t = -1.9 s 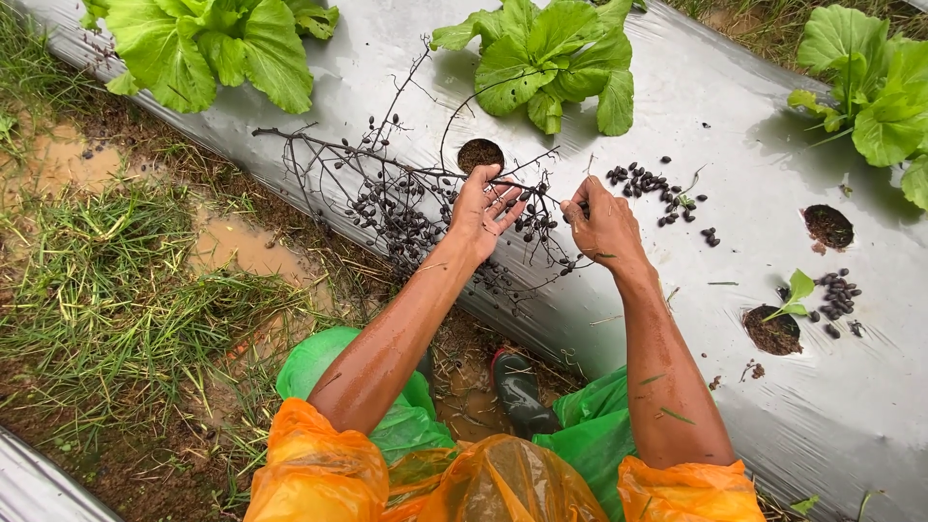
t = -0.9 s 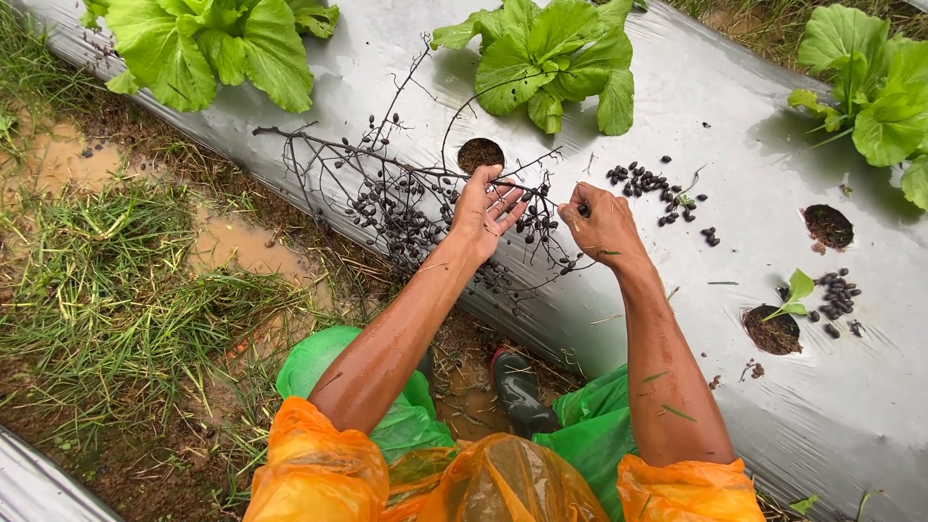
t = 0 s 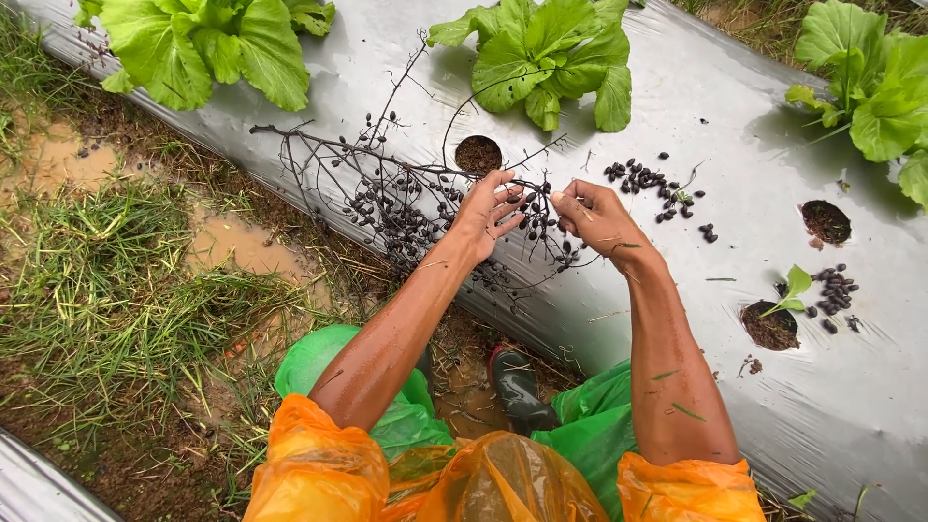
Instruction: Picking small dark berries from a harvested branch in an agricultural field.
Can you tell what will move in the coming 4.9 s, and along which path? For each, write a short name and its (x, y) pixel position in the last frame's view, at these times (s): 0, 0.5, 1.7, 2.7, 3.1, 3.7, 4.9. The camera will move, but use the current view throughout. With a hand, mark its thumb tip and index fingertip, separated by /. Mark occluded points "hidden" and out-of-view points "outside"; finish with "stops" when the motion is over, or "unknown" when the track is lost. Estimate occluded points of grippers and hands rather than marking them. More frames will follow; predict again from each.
handful of dark berries: (583, 203) hidden (576, 205) hidden hidden hidden (563, 212)
left hand: (512, 173)/(499, 175) (508, 172)/(498, 177) (505, 172)/(495, 177) (515, 183)/(497, 180) (522, 204)/(477, 191) (530, 198)/(503, 195) (513, 208)/(515, 205)
right hand: (550, 196)/(559, 214) (562, 210)/(557, 222) (560, 210)/(542, 207) (523, 198)/(528, 213) (528, 216)/(531, 222) (535, 209)/(537, 217) (532, 215)/(545, 218)

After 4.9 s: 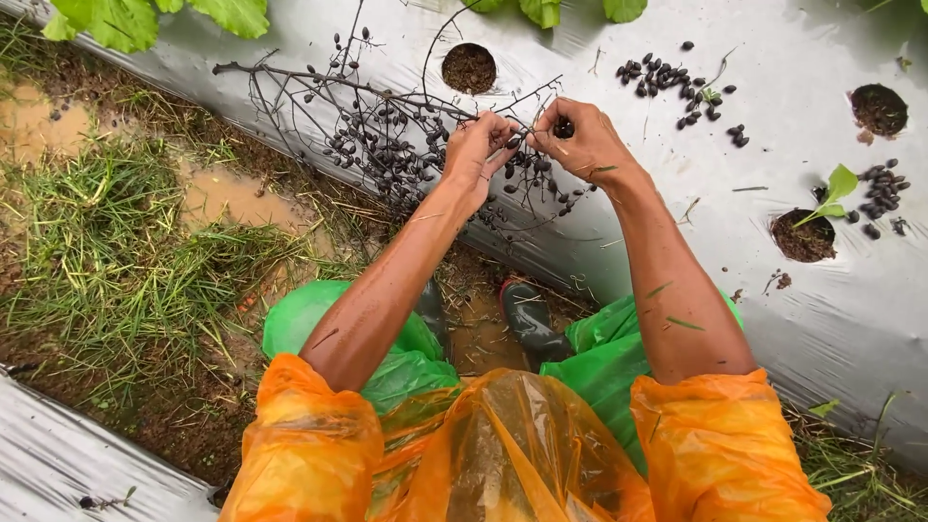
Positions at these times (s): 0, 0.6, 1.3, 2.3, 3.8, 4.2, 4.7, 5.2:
handful of dark berries: (563, 128) (551, 158) (559, 163) (564, 165) (525, 176) (532, 172) stops
left hand: (506, 128)/(508, 125) (509, 126)/(501, 128) (521, 141)/(491, 123) (519, 155)/(476, 129) (515, 131)/(502, 118) (517, 133)/(507, 119) (525, 137)/(506, 121) (525, 140)/(507, 117)
right hand: (527, 135)/(543, 137) (542, 131)/(538, 148) (554, 141)/(543, 156) (561, 151)/(536, 157) (510, 144)/(514, 162) (525, 140)/(517, 154) (527, 147)/(518, 153) (528, 150)/(518, 151)

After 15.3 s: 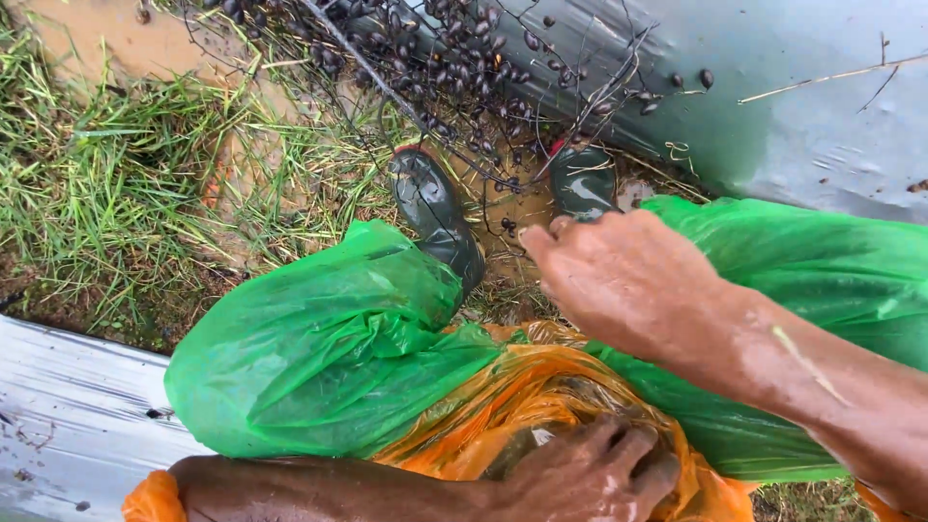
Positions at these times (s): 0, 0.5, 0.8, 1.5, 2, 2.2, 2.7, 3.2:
left hand: (650, 483)/(662, 454) (636, 480)/(653, 443) (614, 507)/(641, 496) (538, 417)/(533, 412) (544, 477)/(521, 478) (545, 471)/(520, 479) (541, 462)/(533, 468) (497, 348)/(518, 341)
right hand: (553, 263)/(560, 256) (573, 383)/(569, 388) (593, 441)/(592, 444) (609, 483)/(621, 482) (610, 489)/(614, 487) (613, 485)/(618, 486) (603, 427)/(580, 418) (592, 208)/(621, 206)

